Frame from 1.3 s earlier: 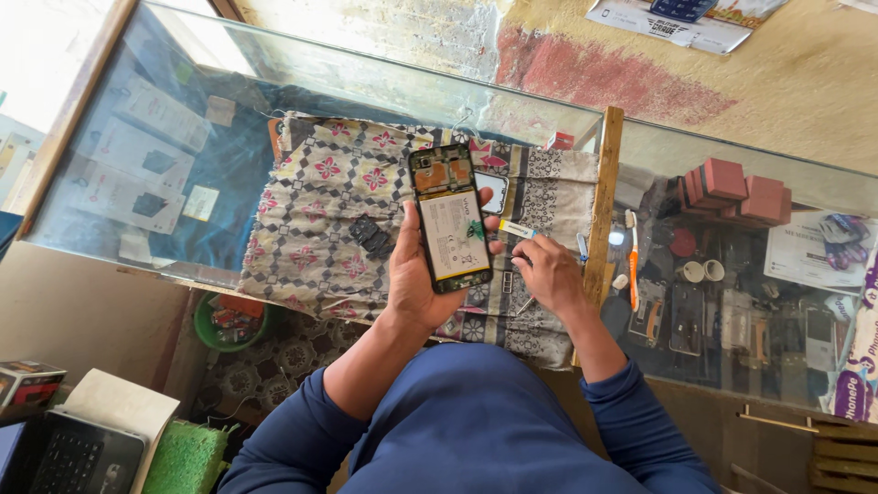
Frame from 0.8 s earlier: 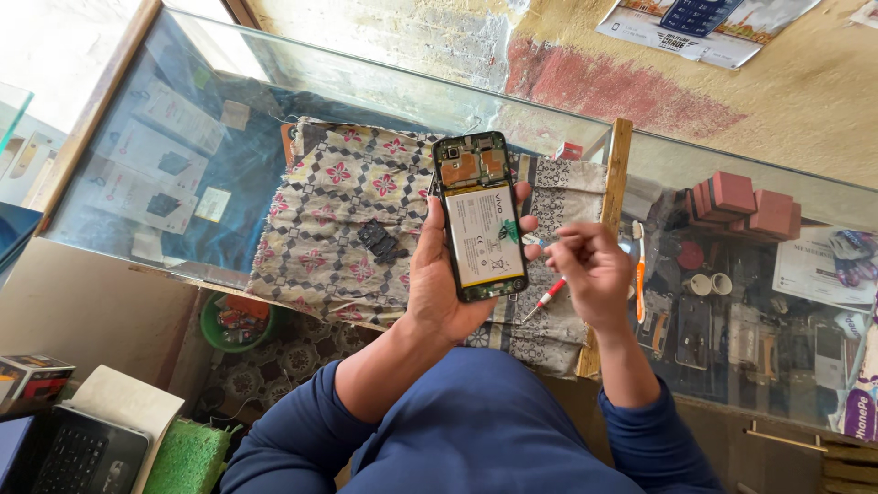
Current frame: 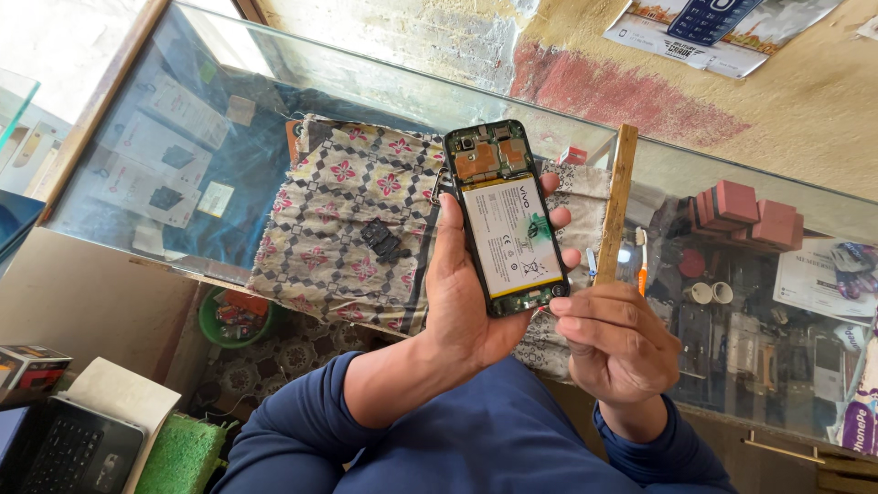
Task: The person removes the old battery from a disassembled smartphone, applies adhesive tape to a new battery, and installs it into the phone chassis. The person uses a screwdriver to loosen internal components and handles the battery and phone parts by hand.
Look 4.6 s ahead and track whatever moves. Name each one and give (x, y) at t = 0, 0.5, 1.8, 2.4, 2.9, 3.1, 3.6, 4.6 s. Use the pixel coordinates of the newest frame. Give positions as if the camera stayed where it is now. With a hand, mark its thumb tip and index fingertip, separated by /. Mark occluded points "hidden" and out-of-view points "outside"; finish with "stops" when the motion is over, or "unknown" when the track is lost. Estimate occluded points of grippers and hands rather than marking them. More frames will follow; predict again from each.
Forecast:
opened smartphone with exposed battery: (506, 218) (516, 227) (521, 226) (525, 231) (483, 215) (479, 220) (475, 219) (490, 219)
left hand: (439, 197)/(525, 165) (446, 201)/(558, 189) (454, 199)/(564, 188) (457, 200)/(562, 192) (434, 208)/(501, 174) (435, 212)/(494, 179) (431, 215)/(493, 187) (426, 204)/(528, 178)
right hand: (557, 318)/(570, 315) (548, 320)/(563, 323) (540, 323)/(555, 330) (545, 327)/(562, 333) (530, 290)/(530, 277) (522, 294)/(518, 277) (518, 299)/(515, 279) (575, 293)/(593, 280)

